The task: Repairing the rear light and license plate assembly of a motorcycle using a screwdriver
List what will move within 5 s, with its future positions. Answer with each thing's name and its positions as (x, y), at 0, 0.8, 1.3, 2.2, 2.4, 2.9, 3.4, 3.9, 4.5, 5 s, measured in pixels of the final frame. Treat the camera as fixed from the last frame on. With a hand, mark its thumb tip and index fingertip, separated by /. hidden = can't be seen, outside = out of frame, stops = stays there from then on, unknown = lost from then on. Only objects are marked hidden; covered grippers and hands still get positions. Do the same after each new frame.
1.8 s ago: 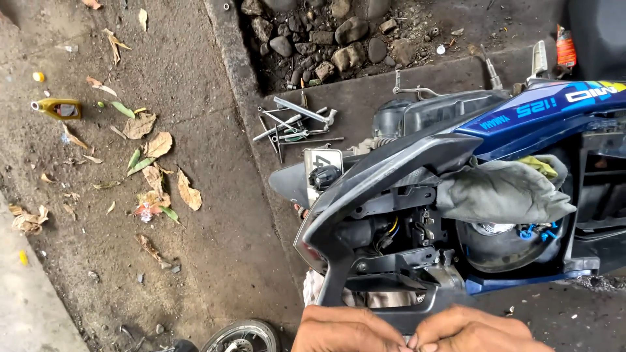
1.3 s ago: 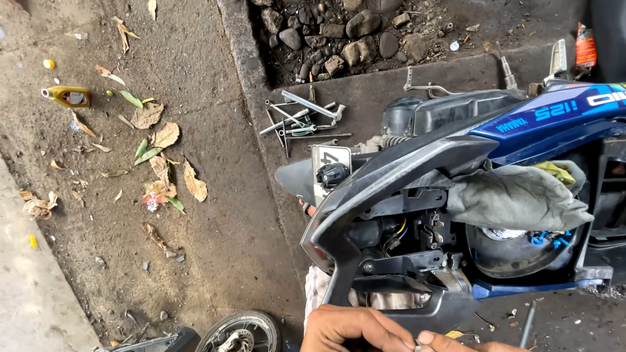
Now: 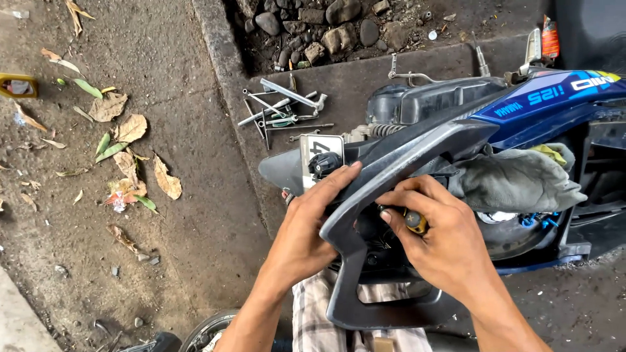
yellow and black screwdriver: (411, 219) (408, 221) (404, 223) (392, 219) (509, 264) (460, 241) (448, 239) (443, 246) (445, 247) (429, 251)
left hand: (361, 219)/(358, 166) (344, 226)/(351, 178) (340, 227)/(349, 176) (338, 231)/(348, 174) (341, 232)/(347, 175) (341, 223)/(345, 175) (342, 232)/(364, 202) (352, 220)/(366, 185) (346, 219)/(339, 181) (353, 215)/(339, 178)
right hand: (386, 210)/(379, 201) (385, 210)/(378, 204) (387, 210)/(383, 207) (378, 205)/(392, 208) (469, 285)/(467, 255) (480, 267)/(493, 224) (465, 261)/(469, 222) (449, 271)/(457, 227) (460, 271)/(482, 243) (508, 295)/(452, 252)

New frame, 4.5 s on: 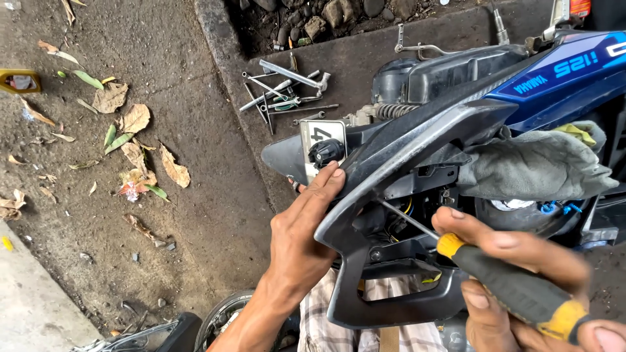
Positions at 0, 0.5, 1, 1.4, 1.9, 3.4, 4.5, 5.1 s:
yellow and black screwdriver: (460, 251) (442, 254) (452, 249) (456, 236) (450, 253) (449, 246) (443, 245) (450, 249)
left hand: (350, 214)/(341, 174) (358, 211)/(341, 171) (360, 210)/(345, 171) (345, 225)/(347, 171) (357, 225)/(345, 164) (347, 212)/(335, 178) (337, 210)/(360, 172) (359, 210)/(368, 148)
right hand: (477, 278)/(504, 248) (535, 311)/(468, 254) (561, 309)/(502, 250) (506, 277)/(546, 236) (545, 287)/(486, 267) (580, 333)/(534, 269) (549, 332)/(518, 268) (547, 316)/(510, 263)

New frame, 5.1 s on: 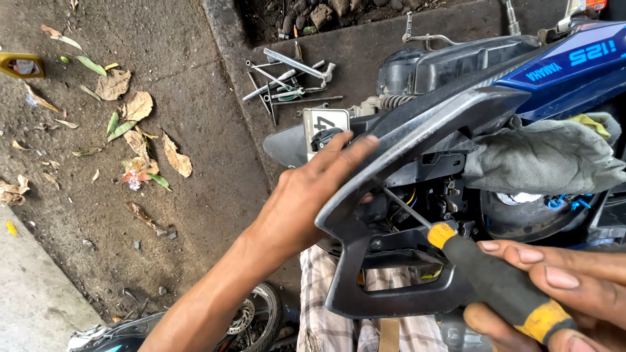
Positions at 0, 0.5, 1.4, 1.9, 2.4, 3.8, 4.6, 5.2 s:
yellow and black screwdriver: (450, 243) (450, 239) (454, 243) (469, 235) hidden (492, 245) (512, 252) (510, 243)
left hand: (359, 201)/(370, 138) (348, 210)/(356, 133) (356, 208)/(365, 144) (366, 200)/(379, 159) (368, 200)/(371, 188) (324, 216)/(332, 134) (315, 234)/(319, 151) (310, 236)/(314, 147)
right hand: (547, 314)/(512, 259) (581, 329)/(523, 266) (542, 272)/(493, 248) (590, 269)/(531, 226) unknown

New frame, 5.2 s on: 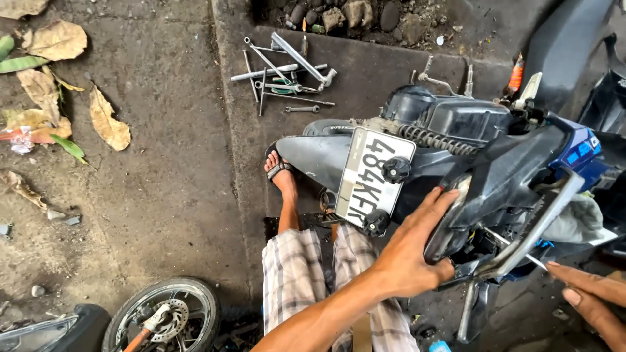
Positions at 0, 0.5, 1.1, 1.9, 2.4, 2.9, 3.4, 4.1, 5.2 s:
yellow and black screwdriver: (562, 278) (585, 280) (544, 322) (580, 304) (556, 251) (575, 264) (576, 264) (578, 260) outside
grey cloth rag: (577, 219) (577, 219) (577, 219) (577, 219) (549, 199) (552, 199) (551, 201) (556, 206) (556, 206)
small blue screw: hidden hidden hidden hidden hidden hidden hidden (596, 289) (527, 332)
small blue screw: hidden hidden hidden hidden hidden hidden hidden (572, 249) (490, 325)
left hand: (445, 269)/(455, 189) (454, 269)/(452, 194) (456, 262)/(437, 212) (625, 307)/(623, 299) (551, 241)/(552, 235) (549, 242)/(556, 240) (554, 249)/(554, 246) (595, 293)/(601, 282) (526, 329)/(530, 334)
right hand: (566, 291)/(547, 261) (574, 280)/(558, 253) (545, 331)/(539, 309) (575, 288)/(572, 282) (557, 245)/(559, 239) (565, 251)/(577, 249) (569, 252)/(581, 247) (574, 251)/(578, 247) (475, 346)/(494, 323)

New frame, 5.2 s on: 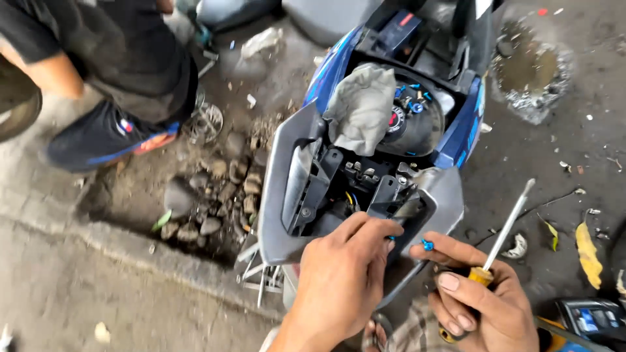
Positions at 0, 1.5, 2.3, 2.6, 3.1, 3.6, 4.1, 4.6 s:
yellow and black screwdriver: (481, 275) (401, 259) (401, 267) (496, 248) (462, 95) (429, 100) (422, 98) (458, 96)
grey cloth rag: (361, 108) (361, 108) (361, 108) (361, 108) (361, 136) (367, 123) (371, 119) (364, 118)
small blue screw: (427, 244) (379, 240) hidden hidden hidden hidden hidden hidden
left hand: (380, 242)/(399, 232) (335, 261)/(347, 261) (373, 254)/(374, 250) unknown
right hand: (446, 279)/(431, 236) (381, 243)/(383, 242) (374, 255)/(379, 256) (485, 222)/(480, 213) (440, 95)/(436, 87) (415, 106)/(413, 101) (412, 105)/(410, 104) (423, 95)/(430, 83)

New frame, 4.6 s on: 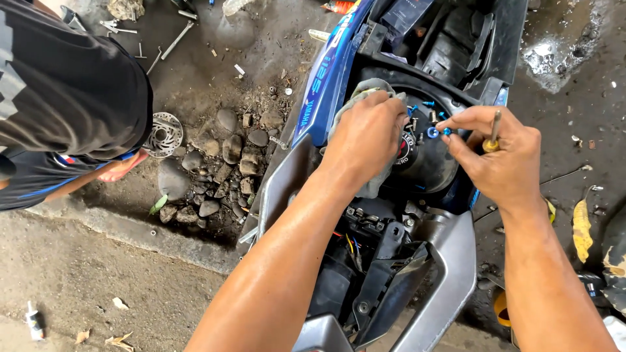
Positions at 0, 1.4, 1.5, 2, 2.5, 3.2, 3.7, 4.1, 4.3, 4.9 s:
yellow and black screwdriver: (491, 143) (443, 109) (446, 129) (439, 143) (447, 113) (429, 123) (430, 130) (429, 133) (427, 133) (474, 140)
grey cloth rag: (370, 142) (360, 139) (359, 139) (383, 144) (378, 139) (375, 144) (376, 142) (377, 143) (377, 142) (353, 118)
left hand: (403, 118)/(400, 118) (402, 125)/(397, 127) (397, 127)/(395, 130) (380, 119)/(388, 120) (383, 128)/(371, 126) (383, 121)/(375, 122) (379, 127)/(373, 124) (378, 127)/(373, 125) (379, 127)/(374, 124) (423, 140)/(410, 137)
right hand: (446, 131)/(456, 121) (426, 119)/(428, 113) (427, 151)/(434, 149) (419, 165)/(433, 163) (438, 128)/(427, 126) (417, 144)/(414, 129) (422, 142)/(412, 129) (421, 146)/(416, 129) (422, 150)/(425, 139) (451, 150)/(461, 144)

